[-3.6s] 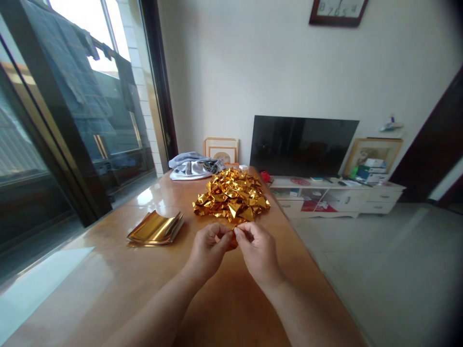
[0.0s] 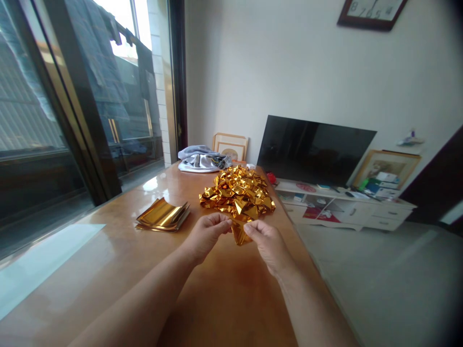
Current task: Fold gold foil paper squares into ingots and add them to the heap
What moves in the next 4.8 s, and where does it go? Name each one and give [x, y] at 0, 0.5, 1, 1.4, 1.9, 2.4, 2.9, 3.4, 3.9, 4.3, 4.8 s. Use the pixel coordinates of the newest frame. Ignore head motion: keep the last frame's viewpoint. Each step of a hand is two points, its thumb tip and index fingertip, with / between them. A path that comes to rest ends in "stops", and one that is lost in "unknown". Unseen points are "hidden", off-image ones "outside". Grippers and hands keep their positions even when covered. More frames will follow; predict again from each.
gold foil paper ingot: [240, 232] [242, 240] [242, 237] [239, 238] [238, 238] [238, 241] [239, 244] [237, 242] [233, 233] [230, 229] [232, 224]
left hand: [234, 221]/[232, 229] [236, 223]/[236, 233] [239, 227]/[236, 231] [237, 227]/[235, 230] [237, 228]/[234, 233] [234, 222]/[233, 230] [238, 228]/[236, 230] [234, 224]/[232, 231] [227, 218]/[225, 224] [223, 217]/[222, 222] [220, 212]/[218, 218]
right hand: [247, 225]/[245, 232] [241, 231]/[241, 238] [242, 228]/[242, 236] [240, 229]/[240, 237] [238, 230]/[238, 237] [237, 231]/[236, 237] [238, 231]/[237, 235] [237, 232]/[235, 237] [242, 229]/[241, 238] [242, 228]/[244, 240] [251, 220]/[245, 227]

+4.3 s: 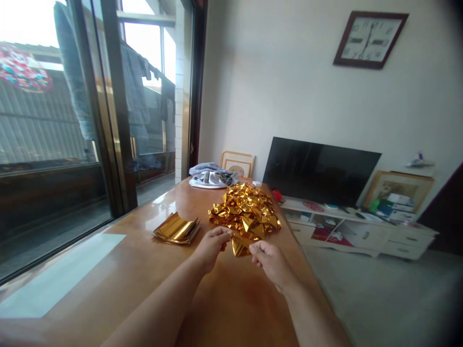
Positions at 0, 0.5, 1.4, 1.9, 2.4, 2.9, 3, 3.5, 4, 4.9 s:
gold foil paper ingot: [240, 246] [242, 241] [246, 238] [243, 238] [249, 243] [245, 246] stops
left hand: [234, 234]/[232, 239] [232, 229]/[230, 234] [236, 232]/[234, 236] [234, 231]/[233, 237] [243, 238]/[244, 245] [247, 245]/[246, 249] [248, 246]/[245, 250] [249, 250]/[248, 249] [248, 247]/[246, 250] [251, 252]/[251, 252]
right hand: [252, 246]/[253, 258] [260, 239]/[254, 245] [259, 241]/[255, 242] [255, 244]/[252, 242] [260, 241]/[260, 246] [257, 243]/[257, 248] [256, 243]/[257, 248] [258, 242]/[258, 246] [256, 246]/[256, 242] [255, 243]/[253, 247]

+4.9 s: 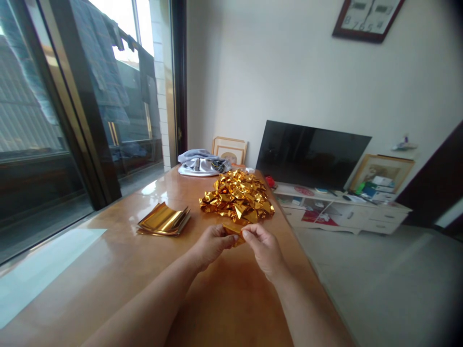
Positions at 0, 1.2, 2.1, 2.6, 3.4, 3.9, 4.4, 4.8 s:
gold foil paper ingot: [236, 234] [238, 233] [237, 232] [238, 229] [238, 228] [241, 226] stops
left hand: [242, 240]/[242, 240] [235, 229]/[234, 234] [226, 231]/[230, 226] [231, 233]/[229, 228] [231, 227]/[229, 231] [238, 231]/[235, 230] [232, 230]/[232, 223] [235, 230]/[235, 222]
right hand: [246, 231]/[244, 234] [247, 233]/[245, 238] [251, 234]/[249, 237] [248, 233]/[247, 233] [245, 233]/[244, 231] [250, 229]/[248, 229] [249, 231]/[246, 227] [251, 230]/[249, 223]

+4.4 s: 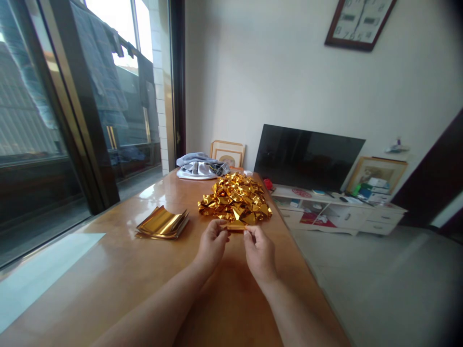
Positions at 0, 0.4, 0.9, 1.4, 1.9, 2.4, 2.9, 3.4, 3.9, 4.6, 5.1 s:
left hand: [230, 233]/[230, 226] [233, 233]/[233, 224] [233, 233]/[233, 224] [233, 234]/[233, 225] [231, 235]/[232, 225] [231, 233]/[232, 225] [231, 238]/[234, 233] [229, 238]/[234, 234] [229, 237]/[233, 236] [229, 239]/[233, 241] [229, 237]/[230, 237]

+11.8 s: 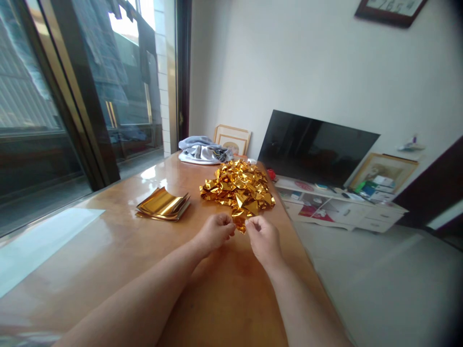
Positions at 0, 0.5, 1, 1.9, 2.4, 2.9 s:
right hand: [249, 222]/[248, 228] [250, 221]/[248, 227] [247, 224]/[247, 231] [244, 229]/[249, 233] [249, 231]/[251, 231] [248, 231]/[252, 231]

